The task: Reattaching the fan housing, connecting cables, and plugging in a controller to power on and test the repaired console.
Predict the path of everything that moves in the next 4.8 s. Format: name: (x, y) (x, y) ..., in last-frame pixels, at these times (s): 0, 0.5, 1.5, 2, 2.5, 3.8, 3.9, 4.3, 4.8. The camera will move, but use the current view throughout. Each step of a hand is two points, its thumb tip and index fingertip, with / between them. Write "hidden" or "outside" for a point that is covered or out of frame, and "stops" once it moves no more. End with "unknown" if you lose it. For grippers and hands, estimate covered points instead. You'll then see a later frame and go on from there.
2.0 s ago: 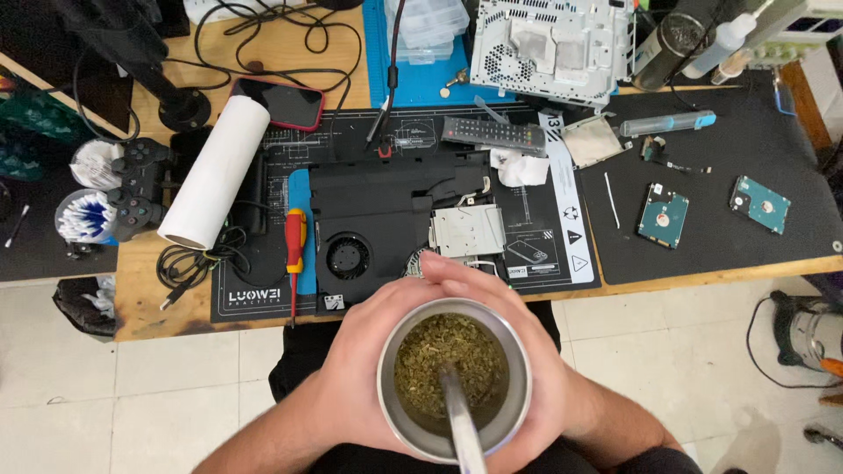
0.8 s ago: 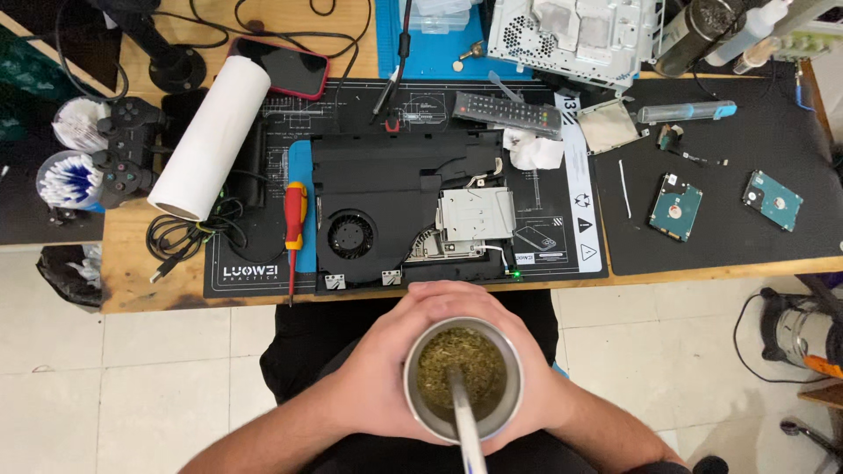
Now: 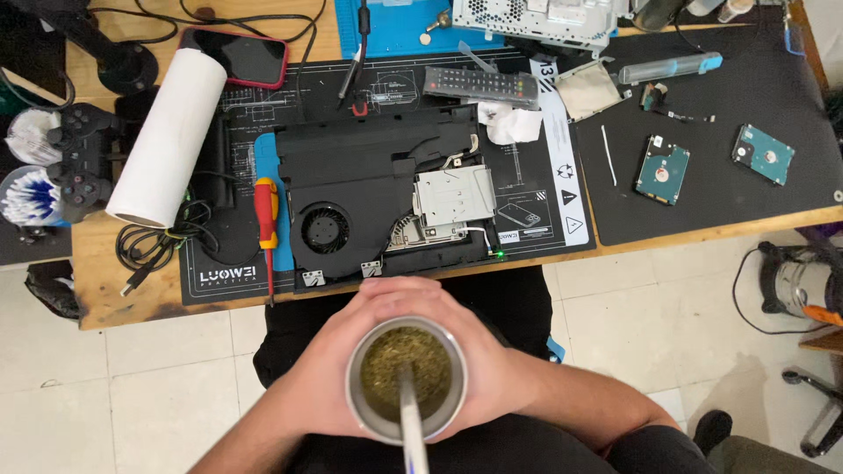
metal mate cup with straw: (406, 378) (363, 400) (330, 372) (317, 373) (317, 374) (309, 374) (308, 373) stops
left hand: (418, 432)/(428, 317) (390, 427)/(393, 317) (342, 402)/(355, 310) (331, 396)/(342, 308) (330, 404)/(343, 309) (323, 403)/(331, 308) (321, 405)/(330, 307) (318, 406)/(326, 308) (314, 403)/(324, 307)
right hand: (409, 444)/(383, 314) (384, 450)/(345, 329) (460, 244)/(463, 235) (419, 214)/(426, 223) (411, 228)/(424, 238) (411, 238)/(409, 239) (410, 237)/(406, 238) stops

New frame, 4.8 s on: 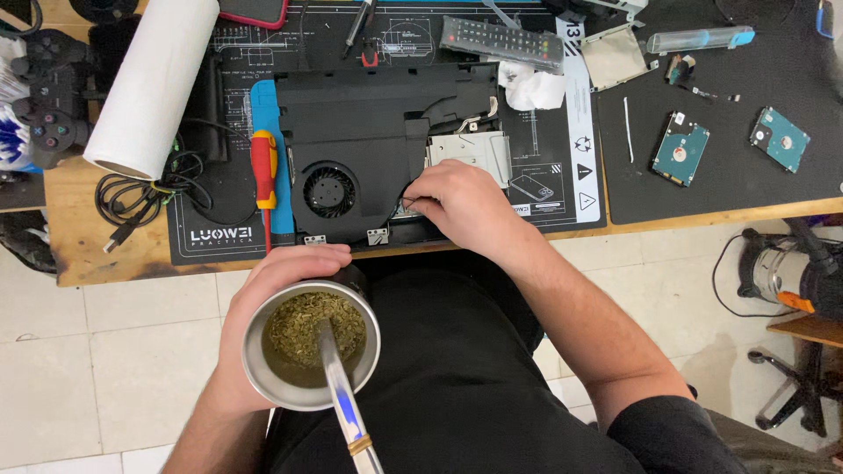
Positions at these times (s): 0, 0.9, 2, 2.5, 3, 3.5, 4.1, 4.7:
metal mate cup with straw: (312, 341) (306, 342) (314, 335) (422, 350) (466, 362) (501, 400) (518, 449) (484, 390)
left hand: (326, 374)/(334, 273) (320, 373)/(329, 273) (336, 376)/(336, 266) (437, 407)/(441, 294) (479, 415)/(476, 288) outside/(513, 306) outside/(508, 375) (486, 459)/(490, 305)
right hand: (413, 201)/(407, 204) (411, 202)/(416, 207) (486, 213)/(486, 224) (500, 412)/(483, 324) (494, 445)/(446, 271) outside/(470, 282) outside/(478, 322) (521, 457)/(453, 288)

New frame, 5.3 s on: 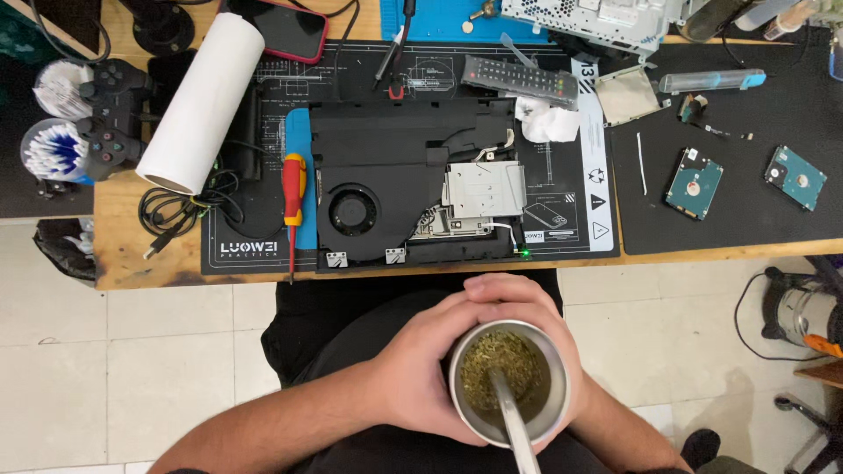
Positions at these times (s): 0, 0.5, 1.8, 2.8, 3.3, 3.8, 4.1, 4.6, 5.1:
metal mate cup with straw: (507, 382) (520, 397) (518, 397) (483, 338) (485, 436) (484, 392) (485, 398) (487, 427) (506, 461)
left hand: (499, 436)/(507, 314) (504, 445)/(524, 338) (504, 442)/(529, 347) (497, 409)/(500, 290) outside/(562, 330) (494, 417)/(490, 298) (497, 440)/(485, 276) (530, 465)/(520, 359) outside/(547, 402)
right hand: (514, 451)/(486, 320) (503, 358)/(501, 336) (434, 219)/(438, 224) (610, 262)/(502, 215) outside/(453, 293) outside/(476, 285) outside/(479, 293) (512, 431)/(512, 330) (509, 427)/(534, 346)

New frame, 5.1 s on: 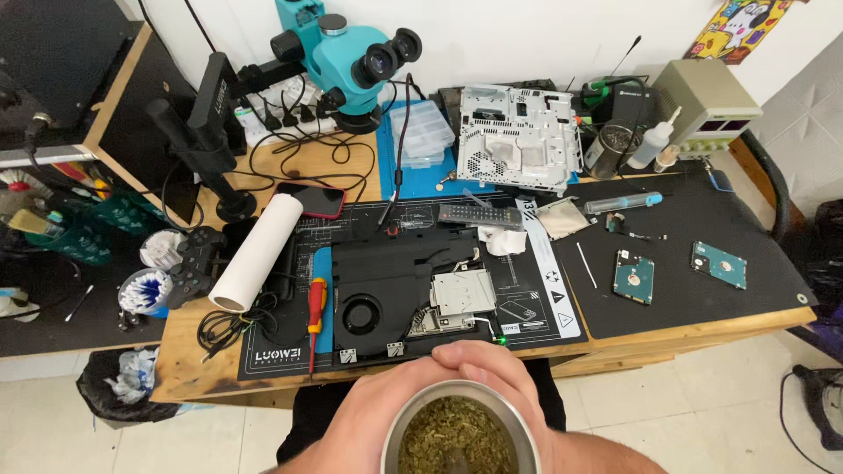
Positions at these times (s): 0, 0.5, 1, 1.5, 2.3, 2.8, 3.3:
metal mate cup with straw: (460, 435) (448, 404) (453, 415) (467, 414) (457, 411) stops
left hand: (476, 460)/(481, 388) (470, 464)/(479, 370) (460, 473)/(459, 368) (471, 472)/(468, 371) (466, 463)/(475, 358) stops
right hand: (471, 434)/(477, 364) (459, 430)/(456, 335) (444, 473)/(431, 360) (457, 464)/(443, 366) (454, 464)/(431, 364) stops

